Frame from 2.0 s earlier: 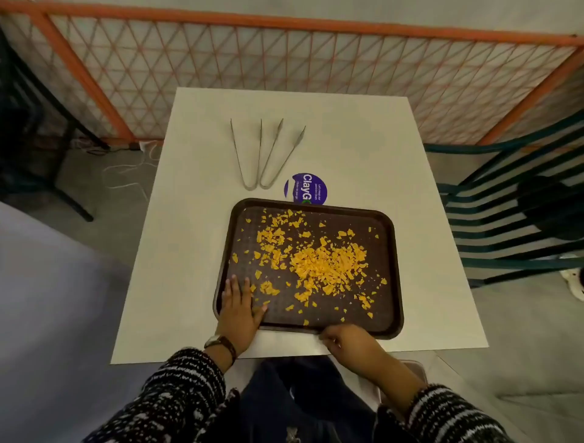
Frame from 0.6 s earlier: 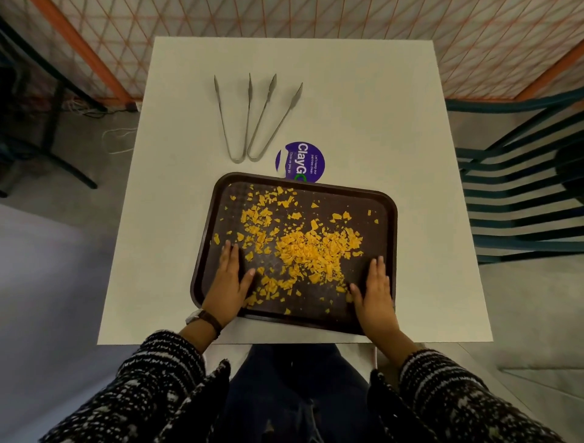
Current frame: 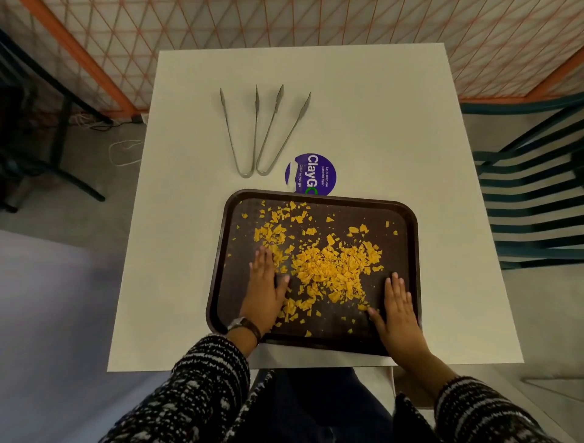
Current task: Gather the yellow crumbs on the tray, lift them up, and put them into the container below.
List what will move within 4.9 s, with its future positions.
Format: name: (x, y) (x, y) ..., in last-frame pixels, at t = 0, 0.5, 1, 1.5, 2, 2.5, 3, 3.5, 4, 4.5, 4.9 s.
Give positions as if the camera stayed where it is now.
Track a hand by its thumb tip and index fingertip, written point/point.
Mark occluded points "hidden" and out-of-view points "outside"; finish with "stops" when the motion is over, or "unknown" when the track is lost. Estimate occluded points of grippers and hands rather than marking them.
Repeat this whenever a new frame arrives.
yellow crumbs: (327, 269) (320, 269) (312, 267) (320, 268) (317, 268) (320, 266) (319, 267) (319, 267) (325, 266) (318, 269) (309, 275)
left hand: (289, 273)/(267, 246) (260, 264)/(245, 238) (257, 266)/(241, 244) (284, 273)/(272, 247) (262, 251)/(239, 229) (290, 256)/(278, 228) (279, 239)/(261, 215) (269, 223)/(246, 202) (308, 245)/(300, 216) (272, 260)/(259, 236) (267, 270)/(253, 246)
right hand: (372, 309)/(390, 278) (375, 235)/(390, 217) (343, 256)/(348, 232) (367, 279)/(387, 254) (362, 279)/(385, 257) (361, 280)/(384, 257) (362, 281)/(385, 256) (361, 281)/(386, 257) (361, 281)/(386, 257) (344, 231)/(351, 207) (307, 246)/(304, 224)

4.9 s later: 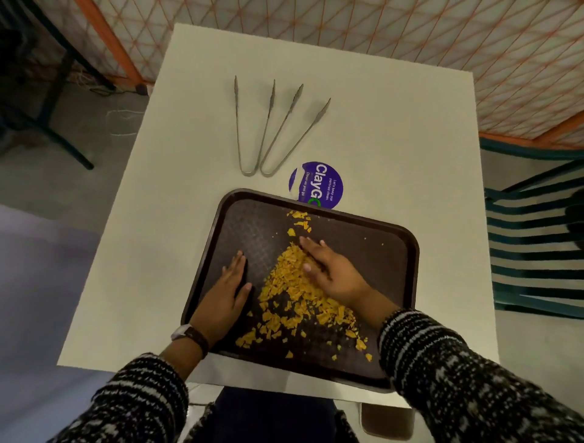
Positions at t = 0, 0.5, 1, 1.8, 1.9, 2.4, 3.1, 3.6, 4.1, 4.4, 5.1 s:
yellow crumbs: (299, 294) (304, 294) (304, 294) (308, 290) (308, 289) (312, 289) (296, 289) (300, 290) (295, 289) (293, 286) (300, 285)
left hand: (255, 281)/(243, 252) (254, 279)/(240, 249) (287, 250)/(272, 218) (259, 244)/(239, 217) (272, 249)/(249, 220) (284, 265)/(279, 236) (244, 283)/(230, 252) (243, 284)/(230, 253) (240, 300)/(230, 262) (229, 317)/(229, 280) (215, 327)/(224, 302)
right hand: (303, 263)/(302, 237) (285, 258)/(285, 228) (295, 250)/(297, 216) (374, 253)/(383, 235) (361, 253)/(374, 234) (361, 272)/(363, 252) (312, 289)/(337, 258) (326, 356)/(346, 287) (298, 358)/(316, 292) (278, 332)/(297, 279) (263, 366)/(268, 322)

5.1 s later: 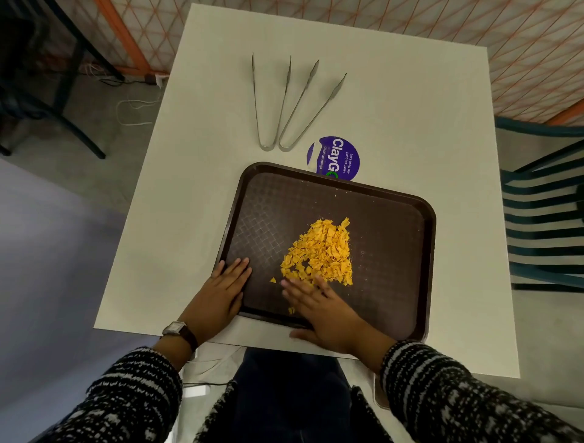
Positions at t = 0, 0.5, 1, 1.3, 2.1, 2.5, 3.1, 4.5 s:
yellow crumbs: (320, 253) (322, 254) (320, 254) (318, 254) (322, 256) (328, 255) (327, 246) (343, 241)
left hand: (240, 292)/(247, 270) (219, 259)/(217, 244) (215, 264)/(217, 250) (213, 269)/(216, 255) (214, 274)/(217, 261) (215, 275)/(216, 263) (320, 242)/(319, 221) (338, 223)/(354, 217)
right hand: (288, 326)/(290, 289) (246, 330)/(255, 280) (292, 352)/(279, 310) (311, 333)/(304, 286) (250, 311)/(262, 263) (262, 276)/(283, 237) (333, 253)/(342, 237) (365, 234)/(355, 224)

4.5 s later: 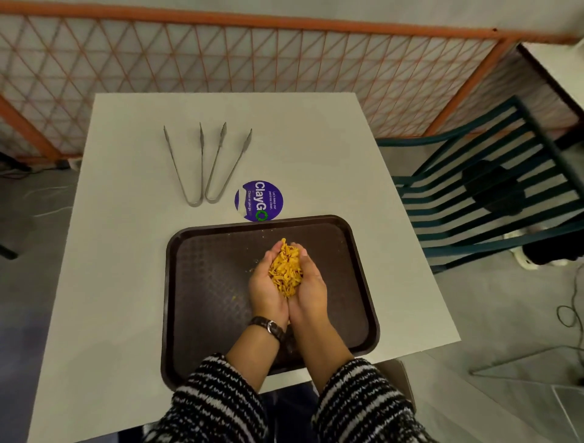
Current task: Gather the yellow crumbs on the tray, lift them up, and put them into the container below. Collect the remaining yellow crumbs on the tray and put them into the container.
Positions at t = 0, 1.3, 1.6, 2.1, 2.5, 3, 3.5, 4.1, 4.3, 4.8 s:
yellow crumbs: (286, 269) (438, 418) (413, 399) (274, 296) (274, 296) (274, 296) (274, 296) (274, 296) (274, 296) (267, 314)
left hand: (272, 253)/(284, 244) (440, 410)/(444, 401) (404, 385)/(408, 386) (404, 381)/(406, 375) (470, 386)/(485, 383) (499, 374)/(524, 371) (283, 301)/(297, 286) (216, 272)/(228, 262) (209, 276)/(218, 268) (206, 285)/(214, 275)
right hand: (297, 255)/(287, 249) (450, 408)/(444, 404) (414, 392)/(406, 390) (432, 397)/(424, 394) (532, 404)/(522, 398) outside (386, 276)/(367, 282) (282, 250)/(272, 246) (270, 253)/(263, 239) (277, 294)/(261, 288)

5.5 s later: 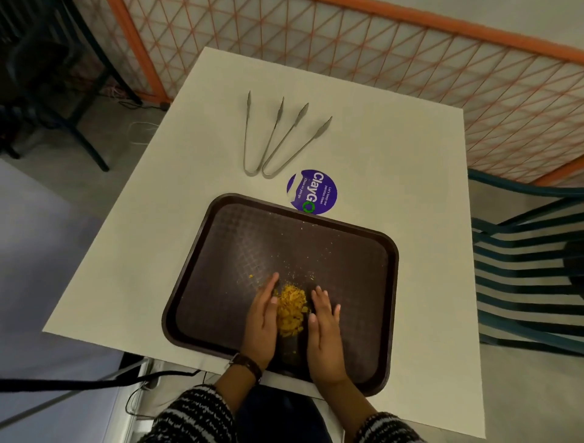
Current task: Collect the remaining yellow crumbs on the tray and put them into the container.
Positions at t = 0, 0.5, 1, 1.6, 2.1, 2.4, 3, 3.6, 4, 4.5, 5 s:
yellow crumbs: (291, 310) (275, 308) (283, 292) (348, 295) (346, 293) (337, 288) (336, 277) (440, 405) outside (378, 433) (293, 293)
left hand: (276, 296)/(279, 273) (234, 284)/(244, 267) (242, 286)/(252, 272) (310, 342)/(306, 279) (300, 296)/(313, 292) (293, 281)/(300, 270) (309, 251)/(322, 244) (449, 418)/(456, 406) outside (376, 415)/(372, 424) outside
right hand: (312, 310)/(312, 288) (259, 314)/(269, 284) (299, 285)/(292, 274) (360, 284)/(350, 268) (353, 273)/(347, 267) (348, 273)/(340, 264) (358, 264)/(355, 251) (494, 437)/(491, 424) outside (404, 438)/(387, 434) outside

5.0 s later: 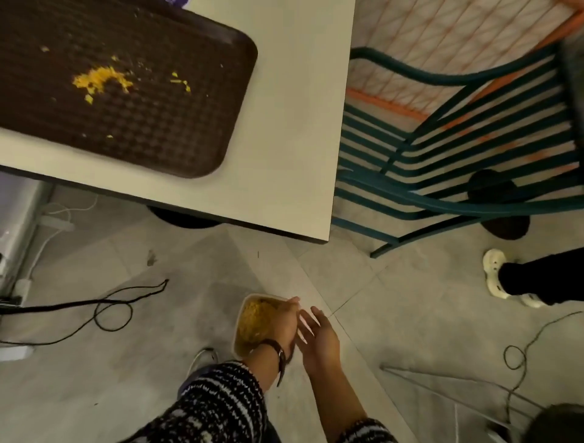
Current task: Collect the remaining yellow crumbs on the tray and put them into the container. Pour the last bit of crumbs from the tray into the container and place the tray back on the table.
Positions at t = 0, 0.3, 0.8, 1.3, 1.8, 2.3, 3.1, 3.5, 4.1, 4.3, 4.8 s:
brown plastic tray: (105, 78) (105, 78) (105, 78) (105, 78) (105, 78) (105, 78) (105, 78) (105, 78) (105, 78) (146, 128) (143, 116)
yellow crumbs: (100, 80) (100, 80) (100, 80) (100, 80) (100, 80) (69, 63) (101, 90) (107, 96) (115, 104) (123, 63) (167, 81)
left hand: (305, 297)/(311, 310) (344, 253)/(351, 242) outside outside outside outside outside outside outside outside outside
right hand: (314, 313)/(304, 309) (387, 270)/(368, 255) (277, 21)/(252, 4) (154, 13)/(141, 9) (175, 62)/(199, 50) (24, 14)/(57, 21) (57, 57)/(102, 41) (94, 95)/(85, 74) (112, 58)/(118, 54) (111, 27)/(94, 11) (157, 49)/(134, 33)

